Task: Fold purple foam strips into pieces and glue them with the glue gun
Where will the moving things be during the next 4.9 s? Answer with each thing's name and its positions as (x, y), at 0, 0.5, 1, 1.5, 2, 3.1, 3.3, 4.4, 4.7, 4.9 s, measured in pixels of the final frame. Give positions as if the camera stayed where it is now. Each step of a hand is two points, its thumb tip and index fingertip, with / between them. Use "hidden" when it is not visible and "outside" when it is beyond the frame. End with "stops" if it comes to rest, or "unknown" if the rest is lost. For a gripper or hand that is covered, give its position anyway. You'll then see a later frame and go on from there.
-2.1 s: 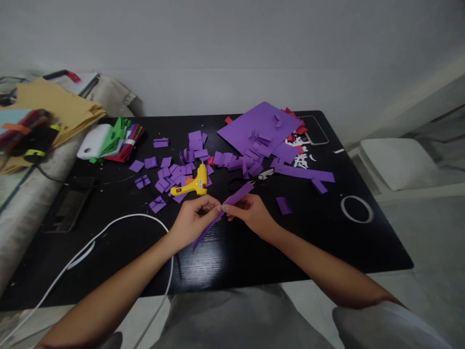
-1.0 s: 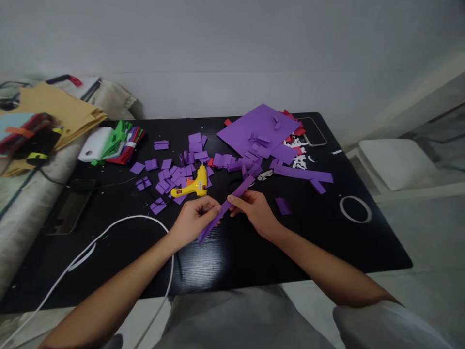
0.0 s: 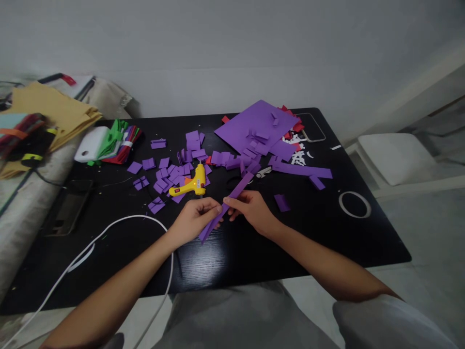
purple foam strip: (228, 203) (229, 202) (231, 197) (232, 195) (237, 189) (243, 184) (244, 184) (250, 206) (242, 227) (242, 228)
left hand: (224, 208)/(221, 215) (224, 207)/(222, 215) (224, 208)/(220, 216) (224, 207)/(219, 214) (223, 207)/(219, 213) (222, 205)/(220, 208) (222, 206)/(219, 208) (205, 195)/(206, 194) (211, 198)/(214, 196) (217, 200)/(219, 194)
right hand: (222, 200)/(224, 204) (221, 199)/(225, 204) (221, 201)/(225, 206) (223, 199)/(227, 204) (224, 197)/(226, 202) (225, 198)/(226, 201) (225, 198)/(227, 201) (230, 197)/(221, 201) (223, 205)/(216, 210) (218, 209)/(217, 214)

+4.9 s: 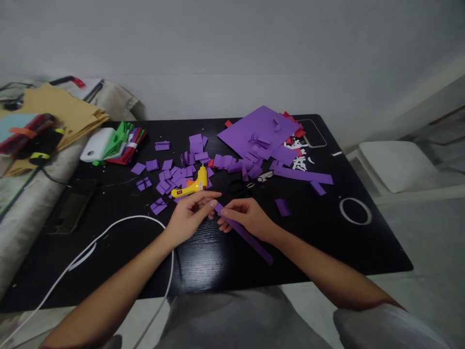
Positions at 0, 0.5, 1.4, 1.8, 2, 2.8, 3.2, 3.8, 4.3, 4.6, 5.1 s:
purple foam strip: (243, 232) (241, 238) (247, 238) (244, 228) (244, 225) (239, 222) (227, 215) (223, 217) (221, 216) stops
left hand: (219, 202)/(221, 197) (222, 207)/(219, 211) (224, 211)/(223, 213) (220, 203)/(219, 207) (219, 203)/(217, 207) (217, 203)/(216, 204) (218, 210)/(219, 211) (218, 214)/(218, 215) (218, 213)/(218, 215) (213, 208)/(213, 209) (217, 212)/(218, 213)
right hand: (220, 212)/(219, 217) (223, 206)/(223, 208) (224, 206)/(226, 207) (224, 203)/(222, 208) (223, 206)/(223, 210) (222, 211)/(221, 215) (221, 214)/(220, 217) (221, 217)/(218, 219) (222, 217)/(221, 220) (225, 214)/(224, 217) (226, 214)/(222, 217)

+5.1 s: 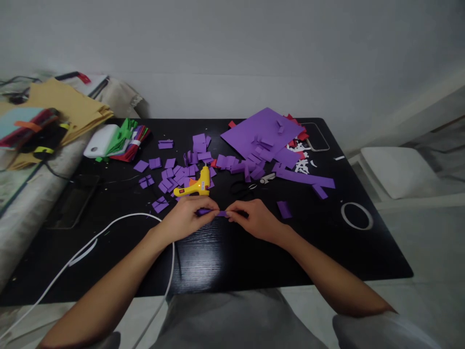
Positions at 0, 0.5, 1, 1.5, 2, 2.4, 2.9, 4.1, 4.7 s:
purple foam strip: (222, 213) (221, 209) (221, 215) (223, 205) (225, 193) (226, 181) (234, 172) (226, 201) (231, 212)
left hand: (219, 212)/(220, 213) (207, 207)/(208, 209) (213, 215)/(217, 217) (209, 207)/(210, 210) (203, 199)/(202, 201) (199, 187)/(197, 188) (209, 191)/(207, 192) (228, 213)/(218, 209) (224, 215)/(226, 204)
right hand: (228, 215)/(224, 217) (233, 208)/(231, 210) (229, 216)/(225, 217) (239, 204)/(237, 204) (249, 187)/(248, 188) (255, 174)/(258, 169) (252, 175)/(257, 166) (225, 210)/(229, 201) (226, 209)/(230, 201)

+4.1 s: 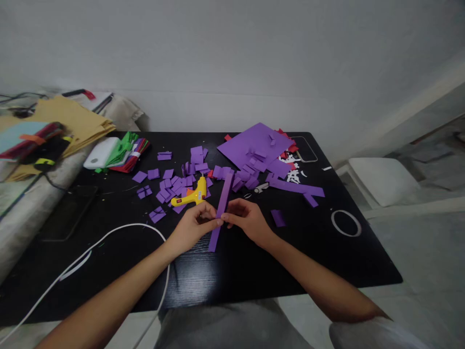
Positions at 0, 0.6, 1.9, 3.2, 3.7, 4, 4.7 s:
purple foam strip: (222, 210) (226, 221) (227, 225) (225, 216) (225, 218) (220, 234) (222, 229)
left hand: (224, 221)/(215, 218) (220, 224)/(222, 213) (224, 233)/(232, 231) (223, 221)/(217, 229) (218, 217)/(215, 215) (218, 219)/(222, 214) (216, 214)/(220, 208)
right hand: (221, 219)/(225, 210) (222, 217)/(226, 210) (229, 205)/(229, 201) (227, 219)/(220, 202) (226, 209)/(227, 212) (216, 225)/(220, 228) (219, 221)/(220, 226)

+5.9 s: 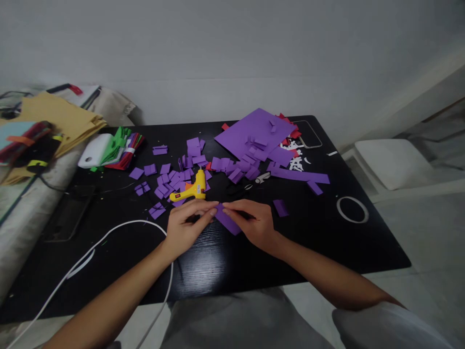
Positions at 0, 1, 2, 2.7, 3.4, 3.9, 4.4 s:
purple foam strip: (227, 219) (216, 210) (212, 200) (215, 203) (215, 200) (214, 197) (215, 195)
left hand: (214, 212)/(218, 204) (204, 202)/(206, 201) (193, 195)/(193, 194) (200, 197)/(200, 198) (199, 192)/(197, 196) stops
right hand: (227, 211)/(221, 207) (226, 213)/(226, 212) (229, 200)/(239, 192) (224, 204)/(224, 204) (224, 203)/(229, 194) (223, 208)/(225, 202) (228, 203)/(225, 200)

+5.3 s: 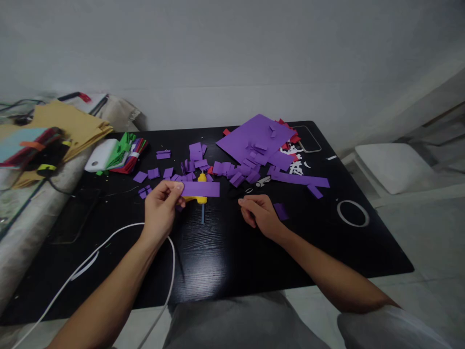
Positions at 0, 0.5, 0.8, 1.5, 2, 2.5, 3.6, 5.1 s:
purple foam strip: (199, 189) (219, 206) (218, 206) (225, 225) (224, 210) (220, 244) (223, 247) (222, 233)
left hand: (186, 186)/(185, 190) (203, 196)/(201, 202) (203, 196)/(200, 201) (204, 230)/(202, 229) (210, 225)/(203, 227) (218, 225)/(214, 231) (216, 226)/(214, 231) (204, 204)/(204, 216)
right hand: (237, 198)/(249, 219) (229, 206)/(239, 226) (228, 205)/(240, 228) (237, 192)/(241, 210) (234, 197)/(235, 202) (223, 228)/(225, 229) (222, 227)/(225, 230) (224, 215)/(224, 213)

